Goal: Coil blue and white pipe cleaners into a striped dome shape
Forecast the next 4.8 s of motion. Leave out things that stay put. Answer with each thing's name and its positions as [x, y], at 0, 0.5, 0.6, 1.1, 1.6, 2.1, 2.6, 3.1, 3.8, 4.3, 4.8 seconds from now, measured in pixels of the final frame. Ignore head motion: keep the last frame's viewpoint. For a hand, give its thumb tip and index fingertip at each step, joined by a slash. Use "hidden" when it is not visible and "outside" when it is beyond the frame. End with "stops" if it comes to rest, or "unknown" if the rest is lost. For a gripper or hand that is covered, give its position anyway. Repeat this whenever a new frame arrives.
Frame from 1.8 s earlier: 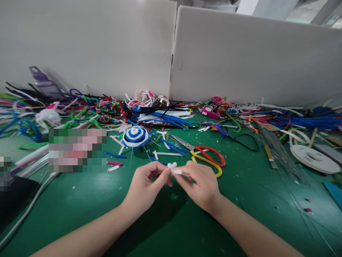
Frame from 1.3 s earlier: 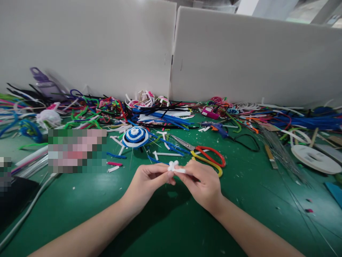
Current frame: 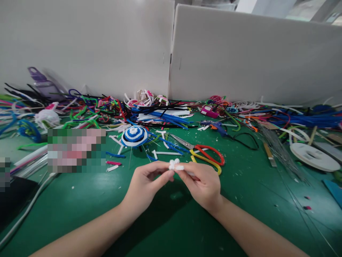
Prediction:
white pipe cleaner flower: [175, 166] [172, 166] [171, 165] [173, 165] [171, 165] [172, 168] [171, 172] [172, 171] [171, 181] [171, 176] [172, 175]
left hand: [174, 172]/[177, 169] [169, 166]/[170, 172] [168, 165]/[169, 174] [172, 167]/[174, 167] [171, 168]/[170, 171] [168, 164]/[169, 173] [170, 168]/[171, 177] [172, 169]/[171, 177] [170, 180]/[170, 193] [174, 179]/[167, 187] [174, 179]/[168, 185]
right hand: [178, 170]/[174, 170] [177, 173]/[173, 175] [176, 172]/[173, 175] [174, 169]/[173, 167] [173, 170]/[171, 167] [174, 171]/[172, 170] [175, 171]/[171, 172] [176, 172]/[170, 173] [179, 183]/[169, 183] [175, 179]/[173, 181] [172, 173]/[176, 179]

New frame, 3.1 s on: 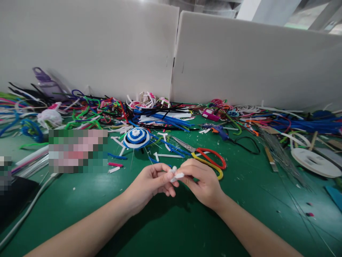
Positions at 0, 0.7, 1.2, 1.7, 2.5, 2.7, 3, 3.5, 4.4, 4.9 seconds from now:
white pipe cleaner flower: [175, 175] [175, 185] [174, 180] [175, 178] [177, 174] [177, 176] [182, 188] [176, 172] stops
left hand: [176, 173]/[174, 180] [174, 184]/[173, 197] [178, 183]/[171, 190] [177, 183]/[171, 188] [176, 173]/[174, 174] [175, 175]/[175, 176] [174, 187]/[183, 189] [174, 170]/[174, 171] [175, 173]/[176, 176] [174, 169]/[178, 175]
right hand: [179, 176]/[174, 176] [183, 188]/[173, 188] [179, 182]/[176, 184] [175, 177]/[178, 183] [177, 172]/[178, 178] [176, 173]/[179, 180] [175, 183]/[181, 187] [178, 168]/[177, 169] [176, 173]/[175, 174] [179, 171]/[176, 170]

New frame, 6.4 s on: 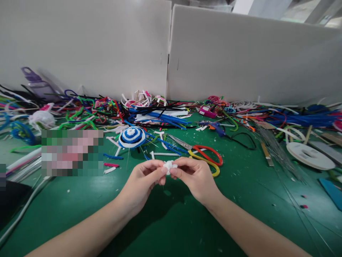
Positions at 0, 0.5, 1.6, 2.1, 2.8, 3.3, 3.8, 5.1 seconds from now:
left hand: [168, 167]/[168, 168] [166, 165]/[167, 172] [165, 162]/[168, 166] [168, 173]/[169, 170] [168, 175]/[167, 175] [168, 175]/[166, 174] [169, 171]/[168, 173] [168, 167]/[168, 163]
right hand: [168, 172]/[170, 168] [169, 172]/[169, 168] [171, 165]/[168, 163] [170, 169]/[171, 167] [170, 167]/[169, 169] [169, 174]/[168, 171] [169, 172]/[169, 165] [170, 170]/[168, 165]

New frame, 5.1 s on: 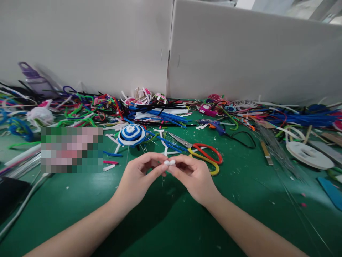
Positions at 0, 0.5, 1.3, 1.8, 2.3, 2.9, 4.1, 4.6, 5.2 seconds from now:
white pipe cleaner flower: [169, 162] [168, 163] [168, 165] [166, 163] [167, 164] [163, 163] [164, 179] [167, 185] [172, 181]
left hand: [168, 164]/[168, 161] [167, 163]/[165, 167] [167, 164]/[166, 166] [168, 166]/[167, 162] [166, 166]/[167, 167] [163, 160]/[165, 166] [163, 181]/[166, 174] [169, 185]/[167, 188] [164, 188]/[175, 192]
right hand: [169, 168]/[168, 162] [169, 169]/[171, 164] [171, 162]/[170, 164] [171, 169]/[171, 172] [171, 172]/[170, 174] [176, 167]/[171, 158] [172, 185]/[168, 178] [173, 178]/[172, 184] [170, 176]/[176, 183]

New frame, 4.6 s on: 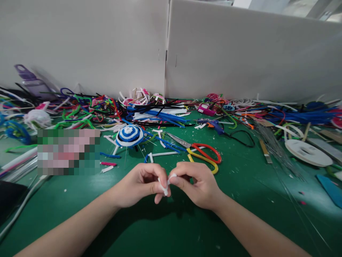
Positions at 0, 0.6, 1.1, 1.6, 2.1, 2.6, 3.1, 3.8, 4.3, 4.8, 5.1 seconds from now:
white pipe cleaner flower: [165, 186] [170, 182] [165, 173] [165, 186] [170, 185] [170, 163] [161, 166] [155, 154] [151, 149] [144, 145] [143, 144]
scissors with red and yellow handles: [195, 150] [195, 150] [195, 150] [195, 150] [195, 150] [195, 150] [195, 150] [193, 150] [199, 141] [189, 154] [187, 156]
left hand: [167, 185]/[165, 189] [162, 188]/[173, 193] [158, 160]/[168, 183] [166, 182]/[162, 181] [167, 184]/[168, 189] [160, 160]/[164, 163] [160, 162]/[157, 178] [153, 154]/[153, 167] [150, 151]/[153, 160] [144, 148]/[149, 156] [142, 149]/[148, 156]
right hand: [171, 179]/[169, 184] [168, 177]/[175, 183] [177, 175]/[169, 174] [173, 183]/[171, 184] [169, 177]/[175, 183] [178, 165]/[175, 166] [184, 161]/[180, 152] [203, 159]/[202, 155] [203, 151]/[201, 139] [184, 165]/[191, 152] [183, 168]/[190, 154]

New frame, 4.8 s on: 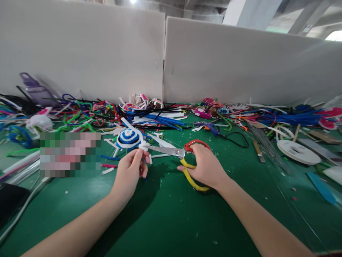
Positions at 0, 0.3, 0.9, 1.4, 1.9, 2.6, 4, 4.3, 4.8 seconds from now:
white pipe cleaner flower: [144, 146] [143, 145] [157, 152] [160, 151] [160, 151] [163, 177] [166, 170] stops
scissors with red and yellow handles: [185, 154] [184, 156] [180, 161] [182, 162] [181, 163] [195, 150] [199, 146] stops
left hand: [144, 149]/[148, 156] [142, 150]/[147, 156] [155, 158]/[159, 165] [154, 157]/[159, 166] [154, 155]/[159, 164] [163, 180]/[155, 186] [167, 181]/[165, 167] [182, 188]/[184, 182] [181, 196]/[177, 200]
right hand: [181, 164]/[188, 152] [180, 168]/[187, 154] [177, 170]/[184, 161] [176, 170]/[188, 163] [177, 169]/[188, 163] [190, 153]/[203, 160] [195, 151]/[205, 153] [197, 152]/[202, 150] [201, 143]/[204, 144]

